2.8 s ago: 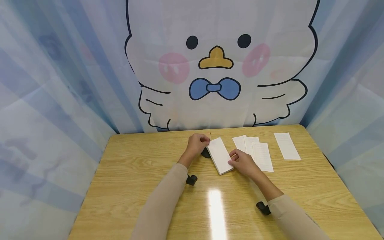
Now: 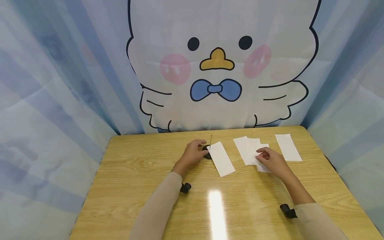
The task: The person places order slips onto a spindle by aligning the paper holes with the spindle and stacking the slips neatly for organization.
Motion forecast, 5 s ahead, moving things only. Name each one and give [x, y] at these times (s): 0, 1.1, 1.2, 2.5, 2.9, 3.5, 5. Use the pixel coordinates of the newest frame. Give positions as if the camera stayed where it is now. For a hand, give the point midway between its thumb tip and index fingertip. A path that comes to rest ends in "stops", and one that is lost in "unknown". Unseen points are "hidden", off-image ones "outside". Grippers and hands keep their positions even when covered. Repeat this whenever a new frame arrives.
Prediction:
right hand: [256, 154] [283, 148] [286, 147] [297, 154] [296, 155] [296, 155] [300, 149]

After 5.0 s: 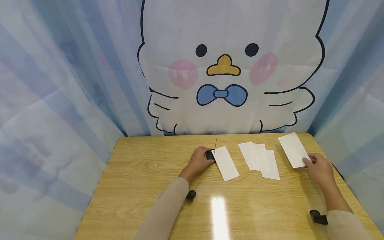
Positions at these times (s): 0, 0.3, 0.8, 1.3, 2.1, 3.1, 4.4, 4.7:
white order slip: [295, 150] [291, 147] [285, 142] [278, 134] [254, 131] [236, 137] [230, 145] [230, 146]
left hand: [213, 154] [213, 152] [214, 143] [218, 134] [229, 123] [222, 123] [219, 131] [219, 132]
right hand: [306, 156] [301, 154] [295, 147] [288, 140] [266, 135] [245, 143] [238, 152] [238, 153]

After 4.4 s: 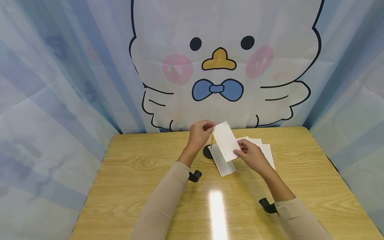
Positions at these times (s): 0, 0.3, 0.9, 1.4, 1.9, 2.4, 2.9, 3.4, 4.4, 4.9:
white order slip: [227, 141] [227, 142] [226, 143] [226, 143] [225, 144] [225, 145] [225, 145] [225, 149] [222, 156] [222, 158]
left hand: [216, 127] [215, 128] [215, 129] [214, 130] [214, 130] [214, 130] [214, 131] [215, 134] [214, 141] [214, 144]
right hand: [234, 148] [234, 148] [234, 149] [234, 149] [233, 150] [233, 151] [232, 152] [232, 155] [232, 160] [232, 162]

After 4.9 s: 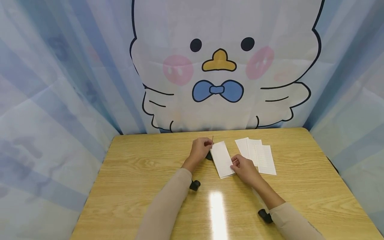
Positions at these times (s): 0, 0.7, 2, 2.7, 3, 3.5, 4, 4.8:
left hand: [214, 144] [214, 147] [213, 149] [212, 147] [210, 146] [212, 150] stops
right hand: [232, 163] [232, 163] [234, 162] [246, 155] [256, 152] [269, 154] [270, 163] [273, 163]

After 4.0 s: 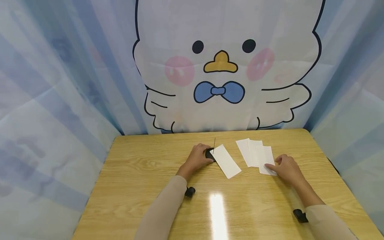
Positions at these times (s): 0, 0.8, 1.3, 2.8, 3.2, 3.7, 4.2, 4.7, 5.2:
white order slip: [266, 161] [270, 161] [269, 161] [269, 159] [270, 158] [269, 155] [268, 149] [264, 141] [255, 137]
right hand: [271, 163] [274, 164] [276, 164] [277, 163] [278, 161] [277, 158] [275, 151] [272, 144] [262, 140]

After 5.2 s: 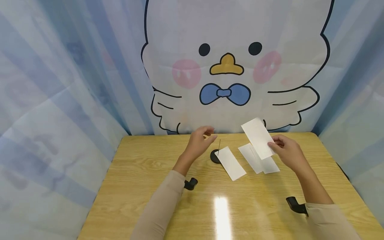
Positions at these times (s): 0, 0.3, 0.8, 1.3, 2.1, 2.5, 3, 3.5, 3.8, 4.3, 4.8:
white order slip: [259, 139] [251, 137] [239, 138] [236, 139] [235, 145] [234, 146] stops
left hand: [217, 133] [222, 128] [223, 125] [222, 127] [223, 132] [222, 134] stops
right hand: [268, 142] [262, 140] [249, 141] [245, 143] [243, 148] [242, 150] stops

